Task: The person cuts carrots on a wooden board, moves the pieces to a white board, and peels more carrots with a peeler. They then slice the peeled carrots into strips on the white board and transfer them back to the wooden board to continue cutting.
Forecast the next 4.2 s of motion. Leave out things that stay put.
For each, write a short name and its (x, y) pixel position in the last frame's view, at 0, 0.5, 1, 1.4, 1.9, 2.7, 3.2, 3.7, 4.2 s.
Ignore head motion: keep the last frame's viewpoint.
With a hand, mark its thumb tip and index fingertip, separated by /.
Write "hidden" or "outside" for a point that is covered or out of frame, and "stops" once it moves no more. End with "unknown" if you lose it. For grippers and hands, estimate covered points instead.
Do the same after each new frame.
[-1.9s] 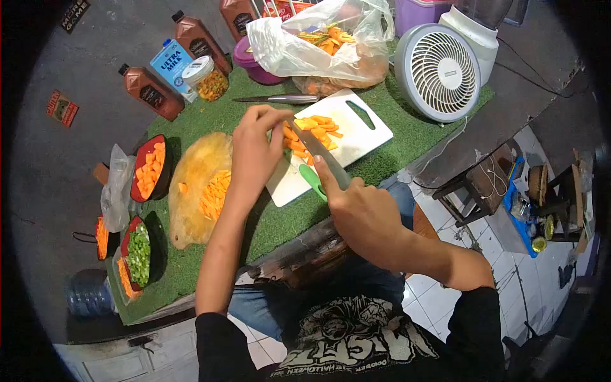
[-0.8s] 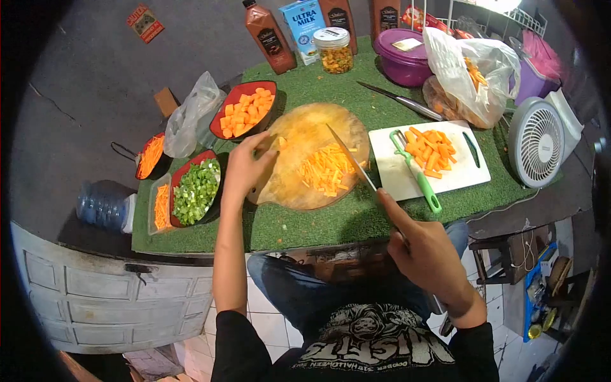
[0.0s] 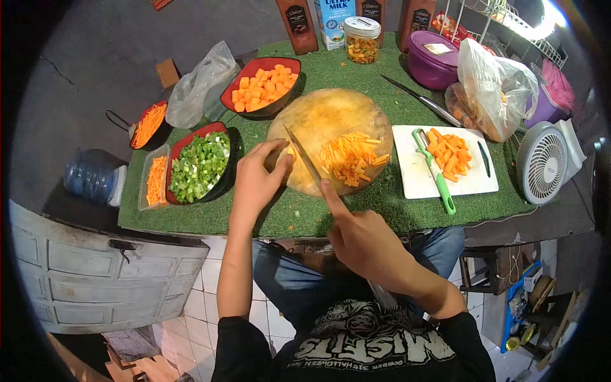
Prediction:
large steel chef's knife: (313, 172) (318, 172) (319, 173) (325, 171) (330, 170) (312, 173) (311, 173) (304, 171) (316, 186)
left hand: (289, 158)/(281, 145) (286, 160)/(289, 144) (290, 160)/(285, 147) (297, 166)/(291, 160) (296, 162)/(297, 145) (296, 160)/(292, 153) stops
right hand: (336, 231)/(330, 180) (331, 233)/(335, 177) (343, 229)/(335, 177) (338, 228)/(341, 174) (343, 227)/(346, 173) (333, 229)/(327, 178) (325, 238)/(325, 182) (311, 228)/(315, 176) (327, 255)/(337, 219)

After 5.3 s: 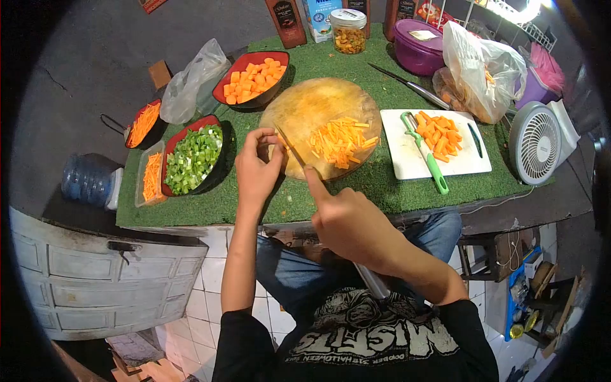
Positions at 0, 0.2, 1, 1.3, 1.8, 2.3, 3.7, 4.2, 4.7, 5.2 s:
large steel chef's knife: (301, 162) (327, 150) (335, 171) (364, 165) (456, 184) (501, 215) (489, 217) stops
small carrot piece: (282, 140) (287, 142) (287, 141) (289, 143) (291, 127) (439, 115) hidden hidden hidden hidden
left hand: (280, 145)/(272, 133) (282, 148)/(277, 127) (279, 145)/(279, 129) (290, 152)/(287, 140) (291, 130)/(284, 132) (436, 115)/(433, 111) (415, 152)/(408, 147) (417, 153)/(415, 146) (412, 150)/(413, 143) (388, 127)/(395, 120)
right hand: (320, 214)/(312, 171) (345, 205)/(339, 157) (353, 199)/(336, 154) (385, 192)/(369, 145) (465, 226)/(465, 179) (500, 247)/(507, 212) (490, 247)/(498, 215) stops

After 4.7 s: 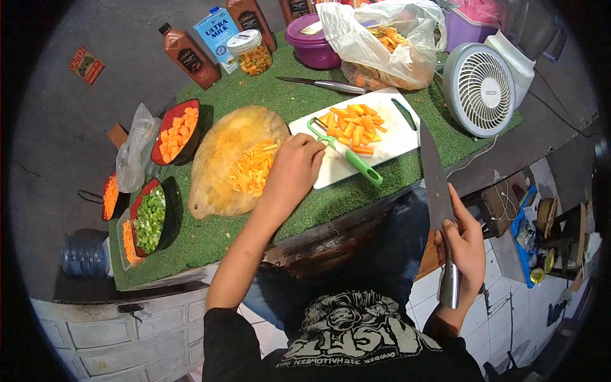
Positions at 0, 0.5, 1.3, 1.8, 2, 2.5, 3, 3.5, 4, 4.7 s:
left hand: (323, 154)/(323, 147) (285, 143)/(291, 133) (278, 192)/(284, 176) (271, 186)/(274, 172) (248, 168)/(252, 150) (299, 180)/(296, 175) (301, 180)/(297, 178) (248, 147)/(244, 146) (331, 151)/(325, 143) (326, 140)/(323, 139)

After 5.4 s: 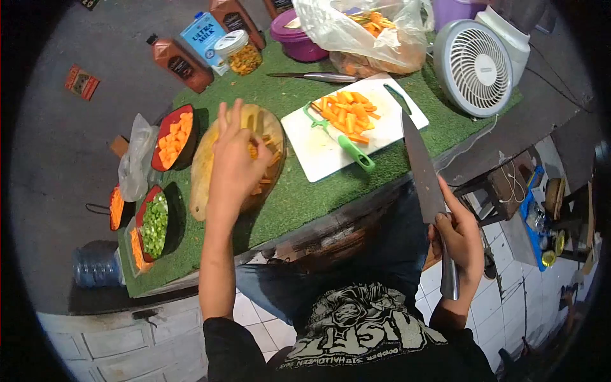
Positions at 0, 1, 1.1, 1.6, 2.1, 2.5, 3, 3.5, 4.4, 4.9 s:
large steel chef's knife: (429, 188) (429, 190) (427, 189) (422, 187) (415, 186) (363, 187) (242, 218) (224, 220) (219, 219) (239, 233)
thick carrot chunk: hidden hidden hidden hidden (159, 148) (210, 195) (206, 198) (204, 200) stops
left hand: (259, 145)/(252, 147) (178, 136)/(173, 127) (180, 138)/(175, 130) (166, 136)/(166, 133) (158, 148)/(157, 142) (214, 200)/(205, 187) (206, 205)/(200, 197) stops
right hand: (439, 219)/(438, 178) (441, 221)/(438, 177) (439, 221)/(437, 177) (436, 221)/(433, 176) (429, 220)/(426, 178) (394, 230)/(378, 180) (286, 254)/(247, 211) (260, 250)/(226, 217) (246, 244)/(220, 211) (278, 263)/(240, 228)

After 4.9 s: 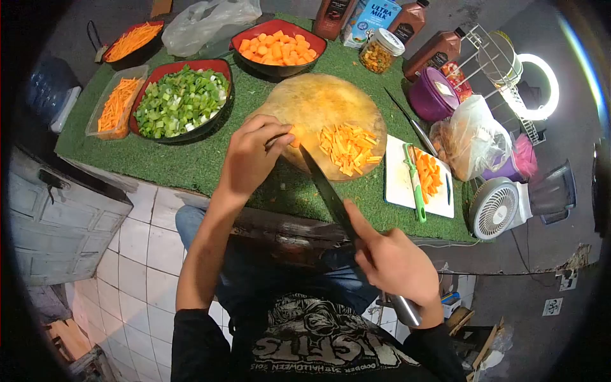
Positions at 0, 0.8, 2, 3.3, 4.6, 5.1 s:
large steel chef's knife: (334, 202) (384, 237) (414, 254) (393, 237) (334, 164) (314, 152)
thick carrot chunk: (295, 137) (342, 81) (340, 91) stops
left hand: (291, 141)/(287, 130) (344, 93)/(342, 75) (274, 55)/(267, 41) (296, 116)/(292, 110) (295, 123)/(294, 117) (301, 121)/(301, 109)
right hand: (360, 254)/(348, 201) (399, 278)/(401, 236) (419, 285)/(424, 247) (403, 276)/(409, 231) (346, 223)/(352, 165) (333, 208)/(330, 200)

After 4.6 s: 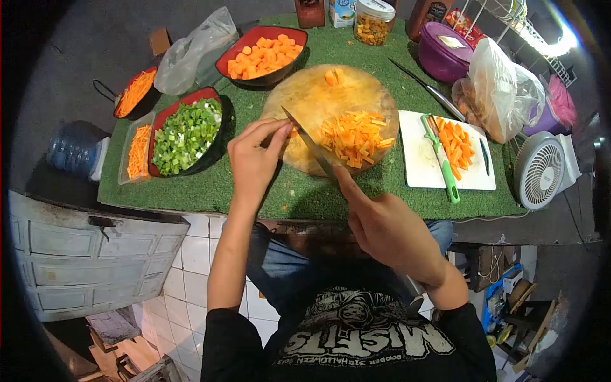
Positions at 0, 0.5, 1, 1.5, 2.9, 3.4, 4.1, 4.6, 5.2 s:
large steel chef's knife: (327, 164) (314, 153) (391, 224) (452, 232) (447, 223) (431, 216) (331, 171) (330, 172) (329, 164)
carrot chunk: (293, 130) (294, 121) (293, 120) hidden (362, 80) stops
round carrot chunk: hidden hidden hidden hidden hidden (275, 96) (297, 133) stops
left hand: (286, 129)/(283, 123) (289, 126)/(288, 114) (299, 126)/(296, 113) (369, 88)/(373, 78) (254, 62)/(253, 53) (277, 108)/(267, 93) (288, 134)/(286, 126) (288, 135)/(286, 128) (295, 140)/(286, 130)
right hand: (351, 223)/(345, 161) (344, 206)/(343, 197) (418, 271)/(409, 216) (462, 280)/(470, 230) (459, 268)/(464, 223) (444, 261)/(447, 212) (362, 230)/(350, 172) (359, 231)/(352, 171) (360, 212)/(340, 172)

